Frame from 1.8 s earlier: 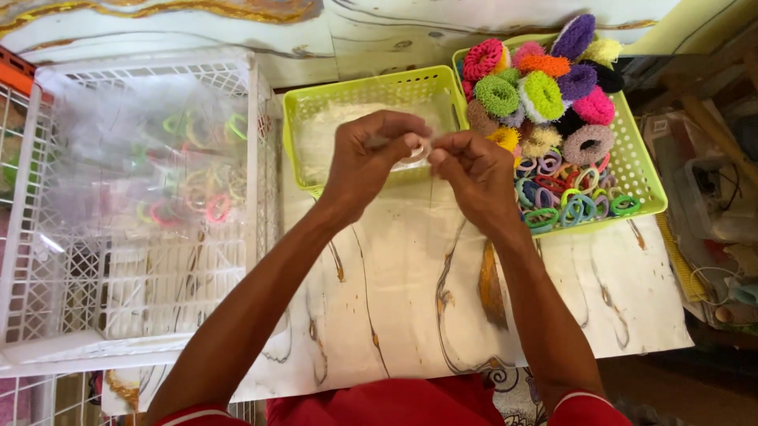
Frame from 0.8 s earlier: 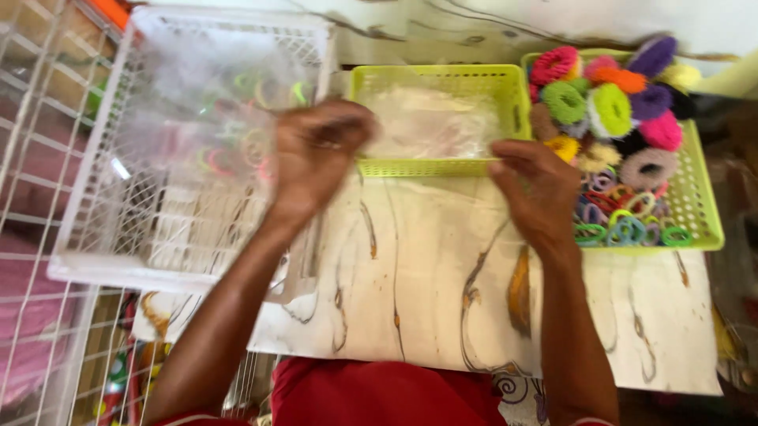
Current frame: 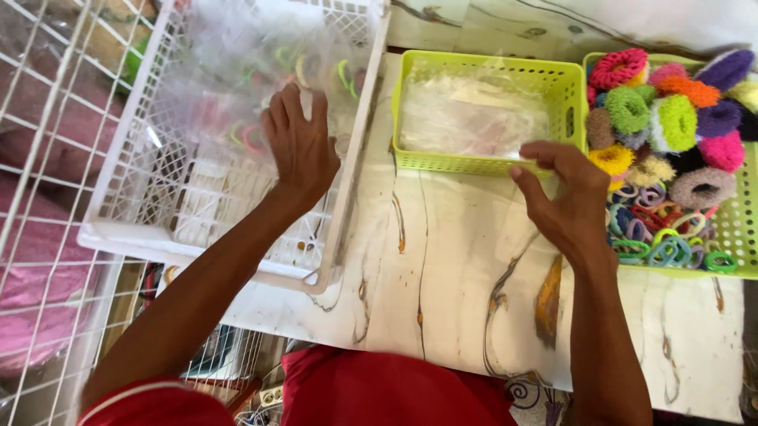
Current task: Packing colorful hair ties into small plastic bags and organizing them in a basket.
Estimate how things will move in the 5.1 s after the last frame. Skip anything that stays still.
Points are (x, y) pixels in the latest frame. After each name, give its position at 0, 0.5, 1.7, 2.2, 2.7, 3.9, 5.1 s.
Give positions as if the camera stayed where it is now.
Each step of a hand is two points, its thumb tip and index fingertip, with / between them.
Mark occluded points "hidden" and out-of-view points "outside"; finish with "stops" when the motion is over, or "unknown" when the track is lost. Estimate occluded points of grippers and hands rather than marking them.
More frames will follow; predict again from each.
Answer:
small clear plastic bag: hidden hidden (494, 127) (532, 125) (524, 113) (520, 133) (531, 167)
left hand: (330, 141)/(318, 91) (319, 161)/(321, 147) (490, 86)/(477, 64) (497, 118)/(497, 103) (497, 121)/(494, 95) (509, 138)/(518, 99) (520, 213)/(565, 116)
right hand: (515, 169)/(524, 151) (459, 145)/(473, 108) (505, 118)/(518, 112) (522, 128)/(550, 96) (534, 122)/(545, 114) (534, 133)/(542, 117) (531, 196)/(532, 193)

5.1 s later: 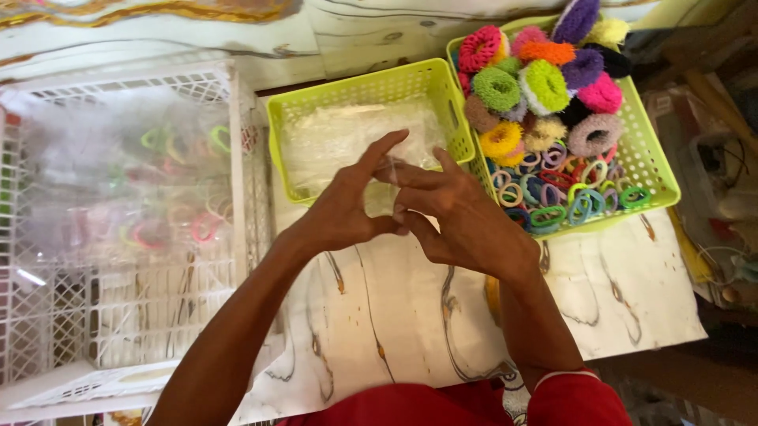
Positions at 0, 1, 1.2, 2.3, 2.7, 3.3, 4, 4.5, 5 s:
small clear plastic bag: (397, 189) (379, 184) (386, 184) (391, 185) (374, 173) (215, 153) (133, 209) hidden hidden
pale pink hair tie: hidden (495, 140) (442, 163) (397, 179) (362, 174) (210, 155) hidden hidden hidden
left hand: (408, 232)/(408, 130) (404, 220)/(400, 132) (409, 224)/(407, 135) (418, 228)/(412, 138) (399, 184)/(385, 116) (241, 143)/(235, 141) (199, 215)/(171, 202) (197, 202)/(133, 179) (363, 133)/(321, 98)
right hand: (405, 218)/(403, 216) (507, 132)/(501, 123) (458, 142)/(449, 144) (422, 169)/(418, 157) (415, 177)/(408, 119) (391, 189)/(391, 140) (357, 166)/(372, 130) (371, 130)/(371, 122) (385, 126)/(392, 121)

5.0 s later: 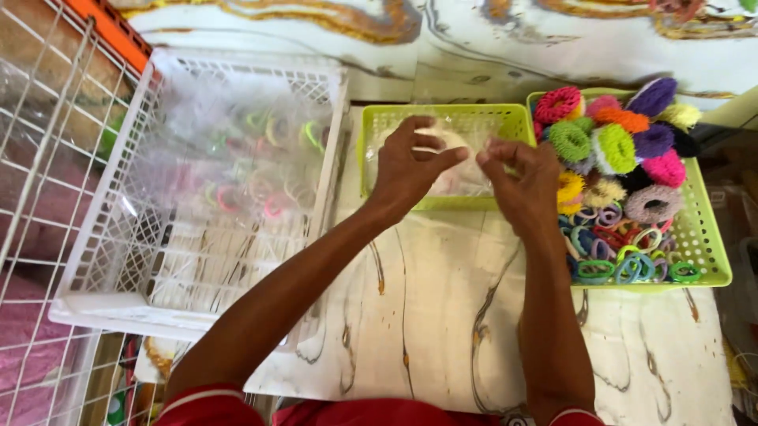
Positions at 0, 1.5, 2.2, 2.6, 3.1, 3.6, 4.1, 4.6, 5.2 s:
small clear plastic bag: (448, 140) (468, 167) (474, 169) (471, 164) (478, 153) (436, 135) (426, 164) (443, 171) (434, 175)
left hand: (463, 158)/(432, 122) (459, 173)/(462, 150) (466, 180)/(474, 147) (454, 172)/(463, 146) (435, 165)/(449, 142) (411, 126)/(421, 116) (431, 133)/(434, 116) (444, 143)/(437, 147) (440, 144)/(433, 148)
right hand: (483, 157)/(488, 154) (479, 178)/(479, 152) (492, 171)/(491, 166) (485, 176)/(482, 169) (481, 174)/(469, 152) (462, 179)/(450, 141) (419, 219)/(421, 160) (428, 239)/(426, 185) (609, 240)/(585, 212)

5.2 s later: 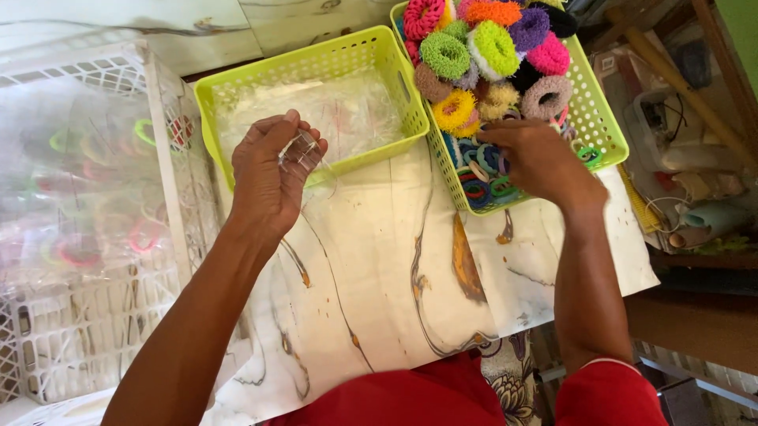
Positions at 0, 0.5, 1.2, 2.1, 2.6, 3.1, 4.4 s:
small clear plastic bag: (300, 154) (294, 154) (282, 158) (283, 158) (69, 239) (114, 239) (145, 226)
teal hair tie: hidden (501, 150) (320, 202) (295, 146) (148, 211) hidden (153, 235)
left hand: (290, 115)/(286, 121) (282, 116)/(283, 122) (255, 114)/(274, 134) (254, 107)/(290, 121) (146, 203)/(138, 178) (143, 217)/(119, 222) (309, 131)/(292, 116)
right hand: (507, 156)/(477, 135) (510, 157)/(508, 137) (334, 214)/(324, 211) (331, 166)/(324, 162) (132, 164)/(89, 151) (154, 178)/(137, 159) (381, 82)/(381, 65)

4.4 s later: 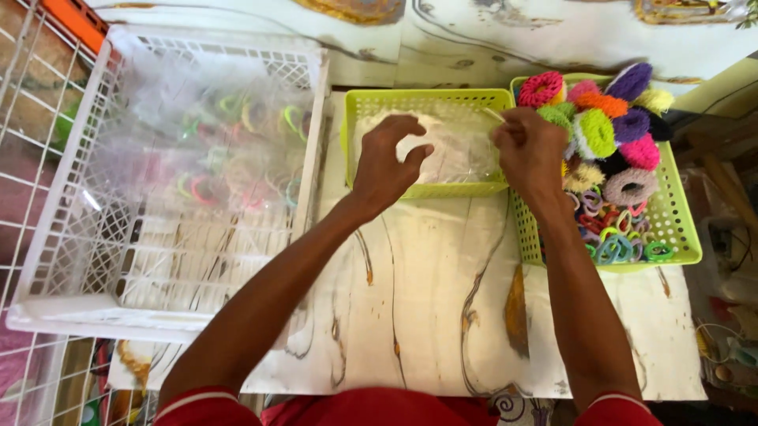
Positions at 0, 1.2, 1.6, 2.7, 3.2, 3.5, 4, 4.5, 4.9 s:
small clear plastic bag: (476, 136) (452, 159) (449, 175) (448, 153) (443, 159) (445, 159) (451, 166) (452, 169) (432, 176)
lavender hair tie: hidden hidden hidden hidden (568, 194) (500, 203) (479, 186) (441, 163) (292, 201)
left hand: (430, 149)/(421, 133) (449, 180)/(441, 148) (438, 183)/(454, 154) (473, 136)/(458, 118) (459, 121)/(453, 126) (455, 108)/(453, 118) (447, 105)/(455, 124) (420, 119)/(434, 138) (430, 199)/(421, 160)
right hand: (498, 129)/(504, 115) (475, 170)/(473, 162) (463, 186)/(460, 176) (603, 228)/(600, 207) (585, 204)/(583, 204) (512, 221)/(515, 214) (491, 203)/(488, 193) (503, 171)/(504, 167) (464, 173)/(441, 163)

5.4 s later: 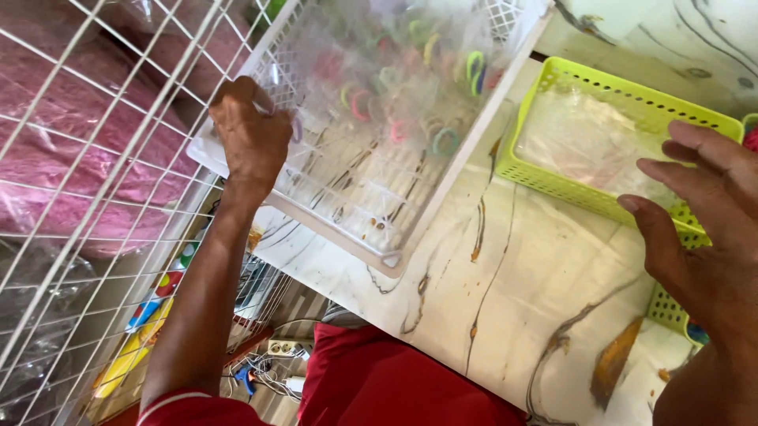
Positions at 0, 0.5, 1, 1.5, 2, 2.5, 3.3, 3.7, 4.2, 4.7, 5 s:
small clear plastic bag: (282, 104) (279, 121) (296, 131) stops
lavender hair tie: (294, 127) (292, 135) (290, 142) stops
small clear plastic bag: hidden hidden hidden hidden (659, 93) (729, 138) (677, 130) (706, 144) (694, 165) (715, 180) (725, 181)
left hand: (278, 112)/(273, 110) (266, 124)/(257, 103) (251, 121)/(252, 111) (264, 119)/(252, 113) (461, 131)/(452, 105) (701, 175)/(685, 141) (676, 139)/(659, 121) (681, 150)/(667, 127) (698, 189)/(740, 71) (672, 232)/outside (696, 196)/outside
right hand: (633, 201)/(649, 165) (626, 208)/(638, 179) (648, 186)/(666, 168) (595, 178)/(608, 144) (677, 140)/(677, 134) (754, 186)/(747, 175) (702, 179)/(704, 188) (721, 185)/(730, 181) (738, 186)/(741, 181) (738, 195)/(755, 189) (734, 197)/(744, 185)

